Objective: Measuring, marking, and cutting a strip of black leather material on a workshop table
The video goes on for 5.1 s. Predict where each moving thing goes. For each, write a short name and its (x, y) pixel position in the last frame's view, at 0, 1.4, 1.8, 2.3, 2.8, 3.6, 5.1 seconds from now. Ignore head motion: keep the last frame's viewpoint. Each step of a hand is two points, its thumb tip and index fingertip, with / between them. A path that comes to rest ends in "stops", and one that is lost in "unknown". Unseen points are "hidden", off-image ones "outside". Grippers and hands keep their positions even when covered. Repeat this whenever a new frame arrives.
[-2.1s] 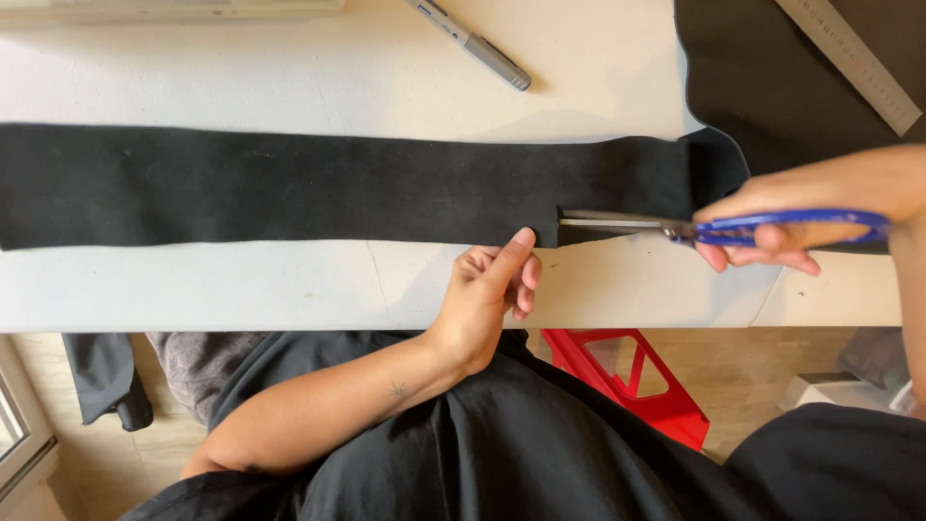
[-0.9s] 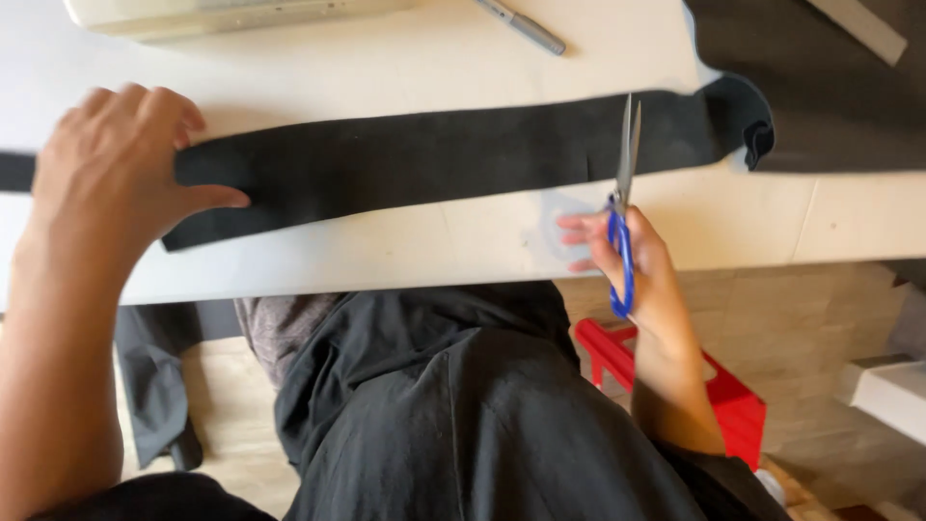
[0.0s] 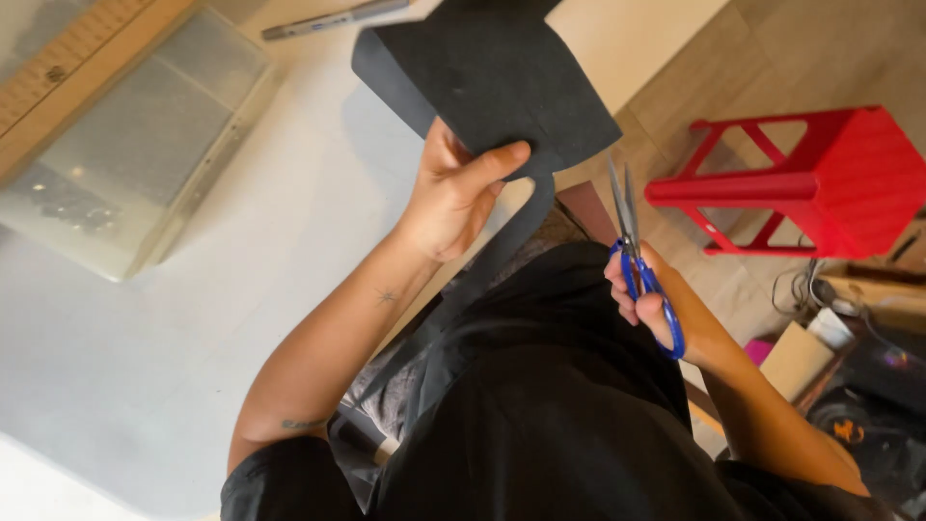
blue-handled scissors: (634, 255) (684, 239) (678, 237) (678, 239) (676, 244) (672, 250) (671, 257)
black leather strip: (485, 87) (591, 107) (587, 109) (589, 113) (591, 117) (591, 119) (606, 126)
left hand: (521, 149)/(503, 99) (629, 187)/(615, 147) (623, 189)/(612, 148) (626, 199)/(610, 146) (626, 207)/(616, 152) (629, 211)/(616, 157) (635, 222)/(622, 195)
right hand: (654, 305)/(614, 284) (729, 282)/(649, 252) (715, 286)/(663, 256) (716, 291)/(676, 268) (701, 290)/(680, 278) (688, 290)/(674, 286) (689, 298)/(665, 291)

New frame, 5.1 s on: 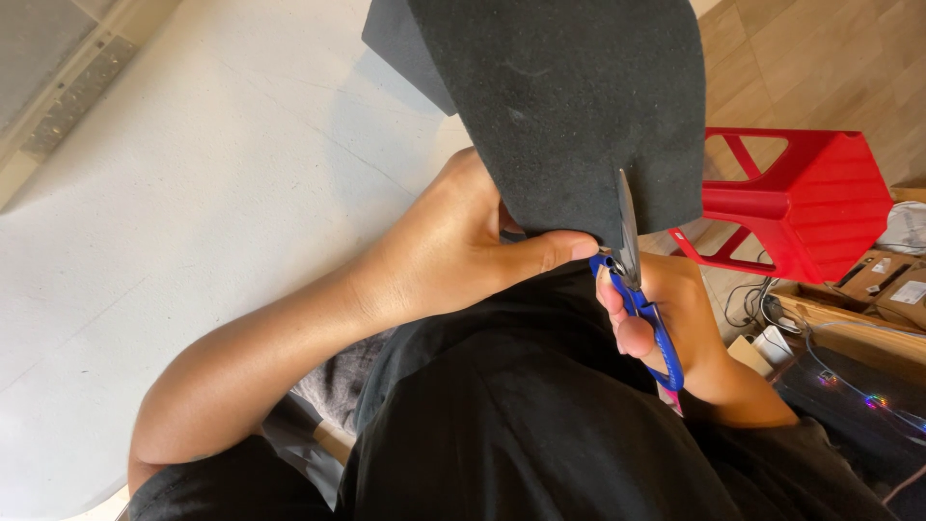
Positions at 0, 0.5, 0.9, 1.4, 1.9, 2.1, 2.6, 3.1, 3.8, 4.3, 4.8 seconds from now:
black leather strip: (572, 110) (568, 111) (563, 113) (565, 119) (569, 123) (569, 124) (570, 127) (573, 117) (573, 127) (574, 133) (578, 135)
left hand: (591, 239)/(581, 202) (595, 247)/(593, 183) (572, 201)/(568, 159) (575, 205)/(524, 189) (579, 211)/(528, 200) (578, 214)/(528, 198) (578, 220)/(531, 199) (574, 198)/(548, 170) (573, 212)/(501, 199) (575, 217)/(522, 194) (580, 225)/(524, 204)
right hand: (643, 339)/(620, 317) (633, 325)/(621, 319) (654, 329)/(618, 305) (651, 336)/(622, 299) (651, 335)/(633, 308) (640, 332)/(634, 312) (628, 322)/(634, 312) (664, 343)/(618, 300) (675, 334)/(606, 293) (661, 336)/(610, 298) (646, 333)/(624, 307)

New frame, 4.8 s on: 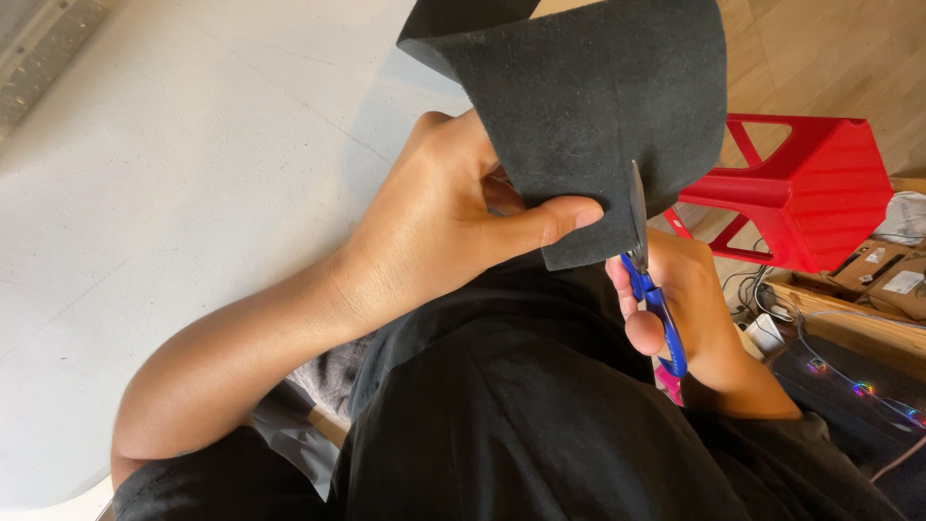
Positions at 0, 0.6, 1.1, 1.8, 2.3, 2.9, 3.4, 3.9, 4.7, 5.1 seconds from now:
left hand: (591, 214)/(532, 190) (591, 215)/(540, 196) (598, 218)/(546, 201) (582, 188)/(579, 113) (588, 193)/(557, 163) (591, 202)/(543, 175) (591, 201)/(548, 166) (597, 208)/(563, 168) (599, 215)/(573, 171) (601, 217)/(570, 179)
right hand: (657, 328)/(630, 298) (648, 329)/(637, 301) (634, 317)/(639, 303) (661, 325)/(636, 301) (662, 301)/(625, 287) (670, 323)/(621, 296) (668, 323)/(625, 296) (666, 323)/(636, 307) (651, 319)/(644, 301) (645, 314)/(644, 302)

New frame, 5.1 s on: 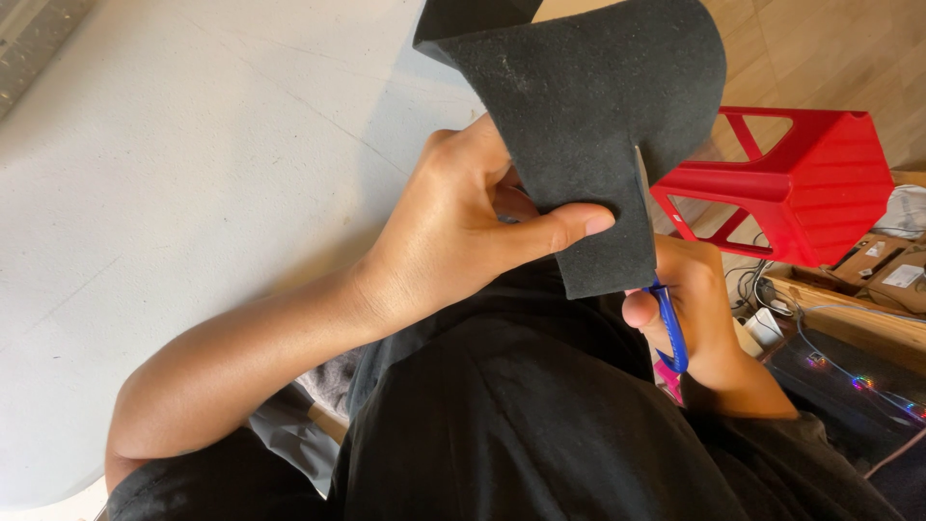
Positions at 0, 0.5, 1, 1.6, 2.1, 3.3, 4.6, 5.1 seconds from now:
left hand: (601, 216)/(570, 177) (588, 189)/(570, 111) (590, 196)/(564, 142) (595, 204)/(574, 147) (597, 205)/(573, 157) (589, 199)/(565, 157) (597, 216)/(572, 175) (594, 215)/(569, 175)
right hand: (646, 313)/(644, 300) (672, 330)/(639, 303) (658, 327)/(629, 304) (657, 327)/(641, 306) (642, 320)/(636, 297) (657, 320)/(619, 296) (639, 322)/(616, 289) (630, 314)/(636, 296)

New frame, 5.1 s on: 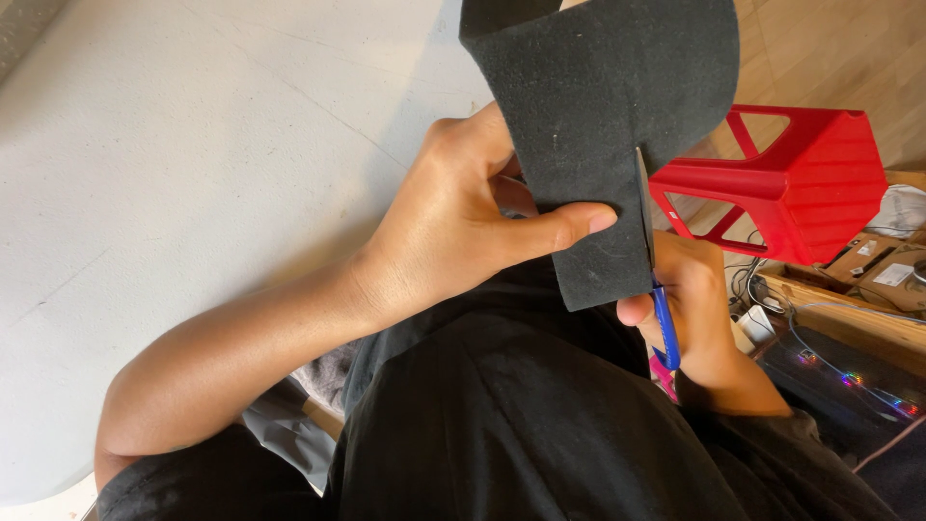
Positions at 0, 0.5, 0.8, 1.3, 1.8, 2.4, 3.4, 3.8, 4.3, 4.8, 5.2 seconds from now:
blue-handled scissors: (653, 268) (639, 255) (639, 254) (629, 243) (628, 247) (632, 254) (636, 258) (636, 258) (643, 265) (629, 247) (627, 242)
black leather strip: (605, 119) (602, 83) (597, 82) (604, 93) (602, 99) (608, 102) (611, 104) (610, 105) (618, 94) (605, 85) (612, 97)
left hand: (604, 212)/(580, 170) (592, 175)/(572, 117) (596, 173)/(573, 116) (586, 178)/(581, 112) (593, 179)/(559, 136) (595, 191)/(552, 158) (600, 199)/(559, 163) (599, 201)/(556, 169) (616, 227)/(616, 134) (594, 166)/(582, 88) (596, 186)/(591, 101)
right hand: (636, 312)/(639, 293) (638, 310)/(640, 295) (663, 328)/(618, 276) (632, 331)/(614, 252) (650, 325)/(597, 265) (640, 317)/(617, 290) (631, 313)/(625, 291) (624, 309)/(628, 296) (640, 315)/(637, 304) (652, 317)/(604, 273) (653, 301)/(594, 267)

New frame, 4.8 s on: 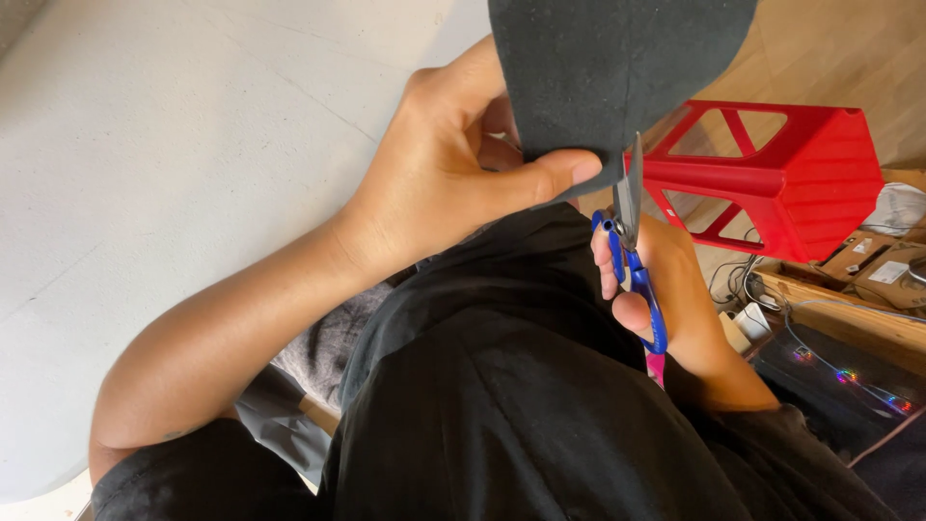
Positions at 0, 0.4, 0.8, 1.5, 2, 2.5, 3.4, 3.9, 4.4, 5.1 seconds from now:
blue-handled scissors: (628, 243) (626, 238) (626, 237) (629, 243) (631, 247) (633, 249) (620, 247) (612, 230) (619, 232) (619, 237)
black leather strip: (605, 80) (612, 92) (614, 94) (614, 96) (615, 98) (619, 99) (592, 91) (587, 97) (595, 99) (600, 101)
left hand: (594, 161)/(582, 83) (596, 182)/(591, 96) (593, 181)/(562, 136) (602, 187)/(585, 132) (604, 191)/(585, 133) (604, 195)/(581, 143) (579, 148)/(580, 60) (587, 165)/(575, 91) (590, 172)/(574, 106) (597, 179)/(580, 121)
right hand: (651, 312)/(602, 269) (652, 297)/(593, 263) (649, 314)/(594, 263) (634, 308)/(611, 286) (630, 311)/(618, 283) (623, 303)/(620, 285) (641, 301)/(619, 289) (644, 293)/(595, 258) (652, 296)/(596, 260) (633, 295)/(606, 273)

